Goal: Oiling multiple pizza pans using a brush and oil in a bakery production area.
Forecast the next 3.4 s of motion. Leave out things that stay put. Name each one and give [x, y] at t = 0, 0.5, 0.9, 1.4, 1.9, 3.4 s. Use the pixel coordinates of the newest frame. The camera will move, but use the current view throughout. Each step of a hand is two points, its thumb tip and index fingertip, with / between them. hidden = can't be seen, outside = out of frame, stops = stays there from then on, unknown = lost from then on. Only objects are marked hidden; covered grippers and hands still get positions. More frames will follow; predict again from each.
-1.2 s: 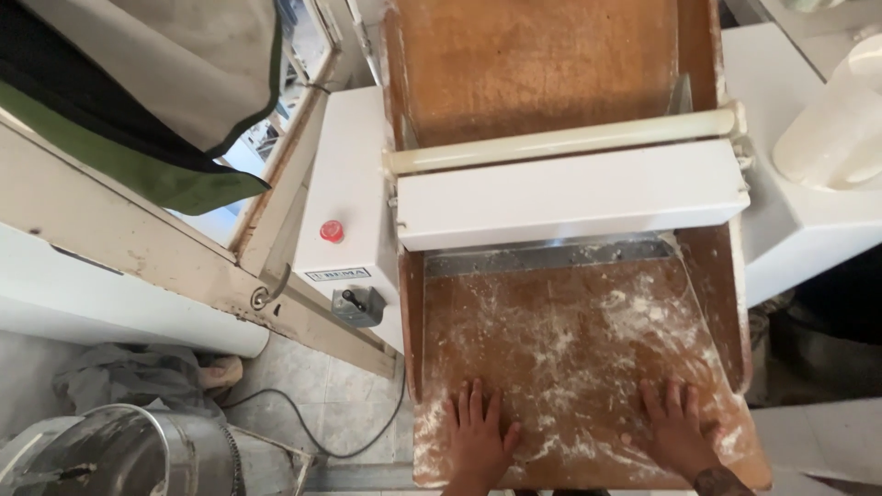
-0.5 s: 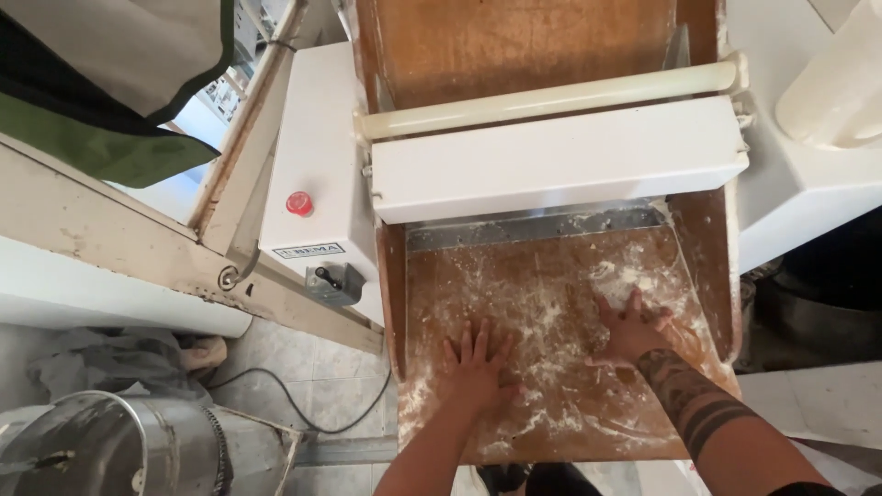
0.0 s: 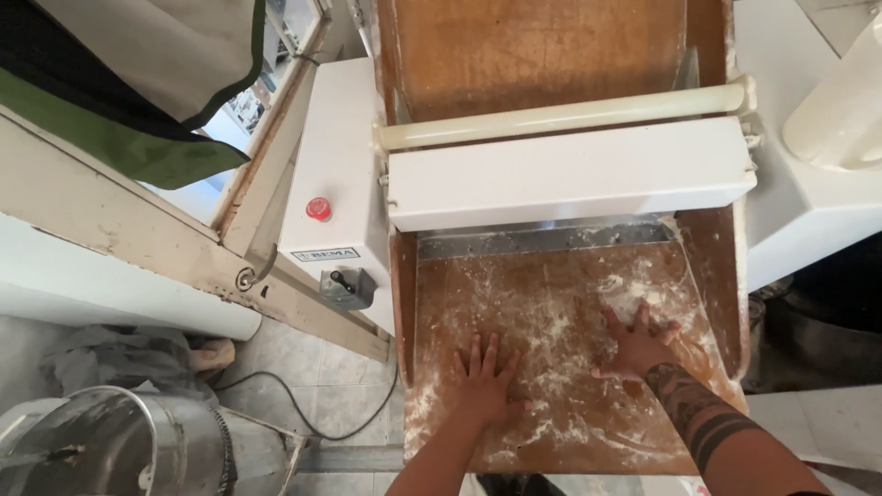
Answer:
left hand: [532, 404]/[519, 350] [531, 410]/[517, 354] [532, 409]/[515, 353] [531, 409]/[516, 353] [534, 408]/[515, 354] [509, 363]/[513, 346]
right hand: [596, 376]/[607, 310] [596, 376]/[606, 308] [595, 376]/[606, 307] [596, 374]/[605, 308] [594, 373]/[606, 306] [738, 279]/[750, 280]

